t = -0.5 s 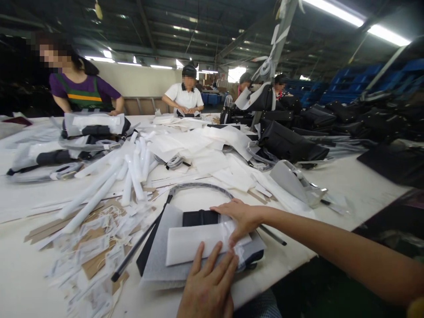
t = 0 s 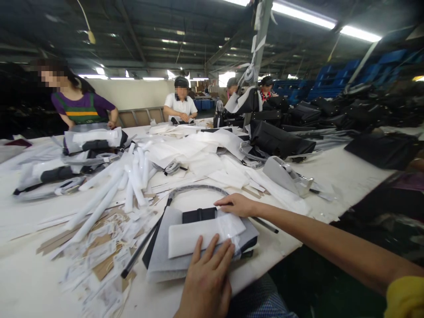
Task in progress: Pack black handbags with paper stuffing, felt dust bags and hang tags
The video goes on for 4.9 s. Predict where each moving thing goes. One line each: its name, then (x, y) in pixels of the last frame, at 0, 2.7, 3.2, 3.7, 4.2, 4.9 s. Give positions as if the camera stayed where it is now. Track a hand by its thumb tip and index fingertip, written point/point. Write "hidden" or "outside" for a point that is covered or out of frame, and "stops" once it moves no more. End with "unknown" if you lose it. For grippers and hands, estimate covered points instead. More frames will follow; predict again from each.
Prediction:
black handbag wrapped in white foam: (201, 237) hidden (195, 207) (197, 207) (211, 217) (217, 239)
clear plastic wrapping strip: (231, 230) hidden (214, 188) (211, 184) (230, 208) (237, 226)
clear plastic wrapping strip: hidden (240, 246) (240, 246) (240, 246) (221, 281) (193, 206)
right hand: (221, 213)/(214, 204) (273, 214)/(271, 218) (223, 242)/(226, 216) (202, 228)/(194, 218) (218, 279)/(207, 280) (182, 192)/(186, 195)

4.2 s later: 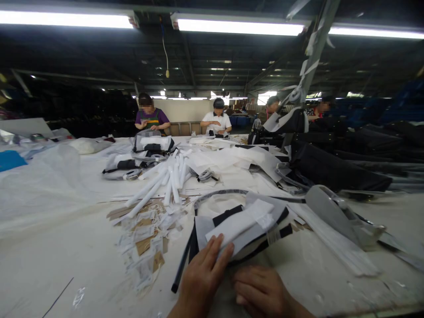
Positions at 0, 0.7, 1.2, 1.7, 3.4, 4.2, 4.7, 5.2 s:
black handbag wrapped in white foam: (240, 230) (242, 255) (243, 255) (244, 247) stops
clear plastic wrapping strip: (266, 223) (267, 241) (268, 255) (258, 235) stops
clear plastic wrapping strip: (242, 303) (220, 215) (223, 268) (214, 294) (216, 228) (217, 226) (226, 248) (229, 252)
left hand: (217, 259)/(230, 245) (238, 289)/(249, 283) (232, 288)/(249, 279) unknown
right hand: (240, 297)/(230, 292) (212, 199)/(215, 203) (241, 236)/(230, 243) (216, 276)/(219, 251) (221, 203)/(218, 202) (222, 210)/(221, 210) (235, 251)/(235, 257) (243, 260)/(232, 262)

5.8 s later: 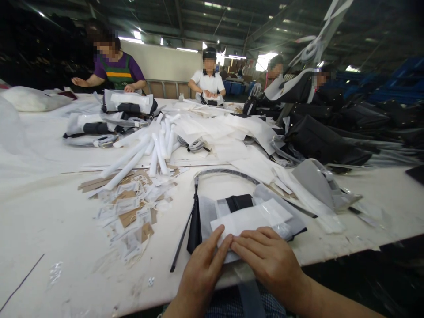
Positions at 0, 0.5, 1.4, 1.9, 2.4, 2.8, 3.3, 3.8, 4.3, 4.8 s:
black handbag wrapped in white foam: (245, 221) (242, 224) (238, 226) (238, 226) (240, 215) (243, 216) (242, 215) (238, 217) (236, 218) (240, 216)
clear plastic wrapping strip: (276, 216) hidden hidden (273, 229) (266, 208) (271, 207) (271, 210) (270, 206) (269, 202) (266, 209)
clear plastic wrapping strip: (227, 223) (227, 223) (223, 227) (223, 226) (249, 267) (243, 273) (230, 272) stops
left hand: (217, 254)/(229, 239) (222, 262)/(234, 248) (224, 258)/(232, 249) (226, 260)/(234, 251) (222, 248)/(230, 238) (223, 248)/(231, 238) (220, 247)/(229, 236) (221, 248)/(230, 239) (222, 249)/(230, 240) (220, 247)/(226, 236)
right hand: (242, 254)/(231, 245) (234, 213)/(227, 205) (218, 200)/(214, 203) (213, 204)/(210, 209) (275, 293)/(259, 269) (261, 295)/(245, 285) (250, 317)/(237, 312) (222, 203)/(215, 197) (213, 206)/(207, 205) (253, 297)/(236, 295)

